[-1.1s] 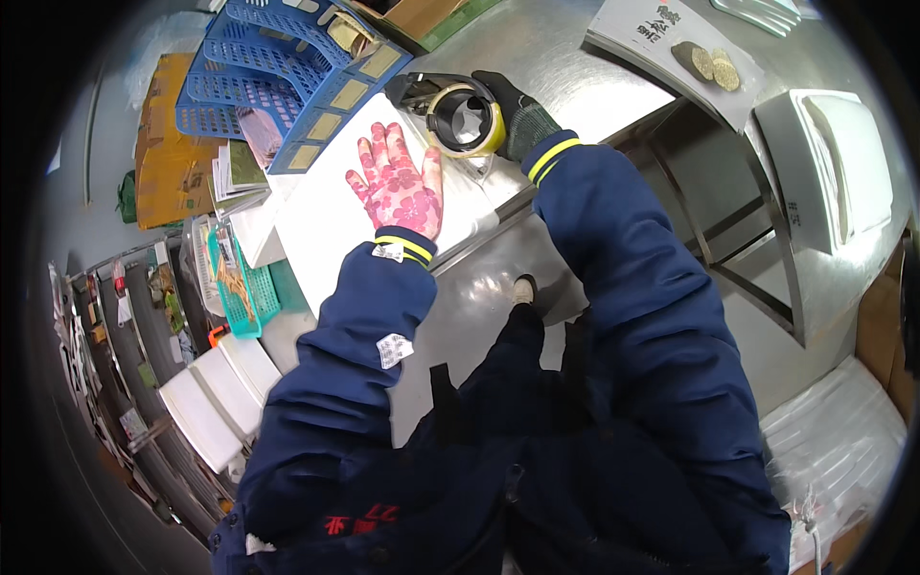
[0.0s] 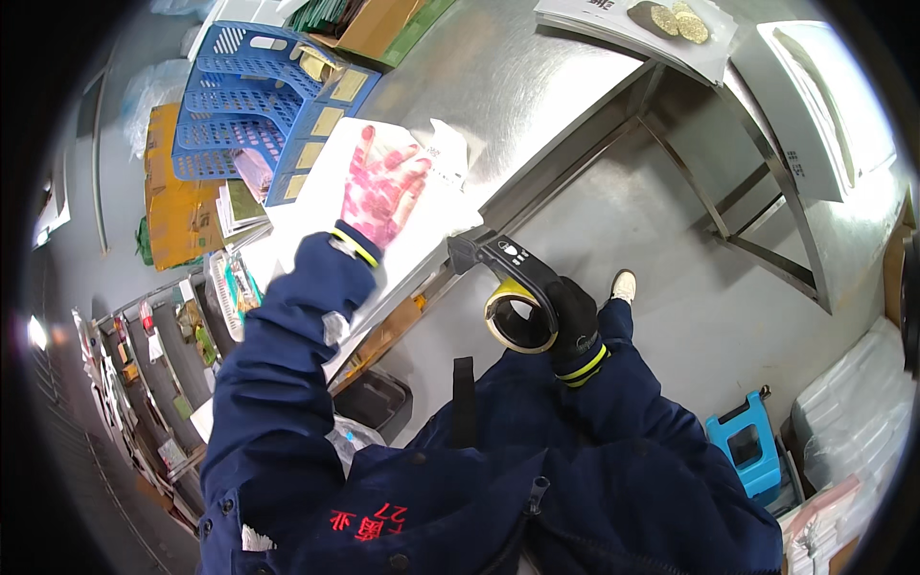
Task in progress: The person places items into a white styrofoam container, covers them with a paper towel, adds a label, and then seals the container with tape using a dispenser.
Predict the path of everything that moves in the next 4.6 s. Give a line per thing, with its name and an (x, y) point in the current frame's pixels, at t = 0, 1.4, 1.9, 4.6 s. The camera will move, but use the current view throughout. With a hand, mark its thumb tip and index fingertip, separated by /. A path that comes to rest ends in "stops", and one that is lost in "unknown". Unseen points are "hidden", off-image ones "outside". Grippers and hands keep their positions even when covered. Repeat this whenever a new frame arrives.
white styrofoam box: (367, 208) (374, 233) (383, 236) (402, 232)
black tape dispenser with tape roll: (510, 292) (425, 176) (512, 353) (482, 58)
left hand: (403, 165)/(415, 146) (382, 217)/(362, 191) (375, 219)/(358, 192) (369, 316)/(343, 306)
right hand: (529, 306)/(533, 288) (455, 171)/(452, 163) (525, 364)/(530, 345) (513, 147)/(513, 121)

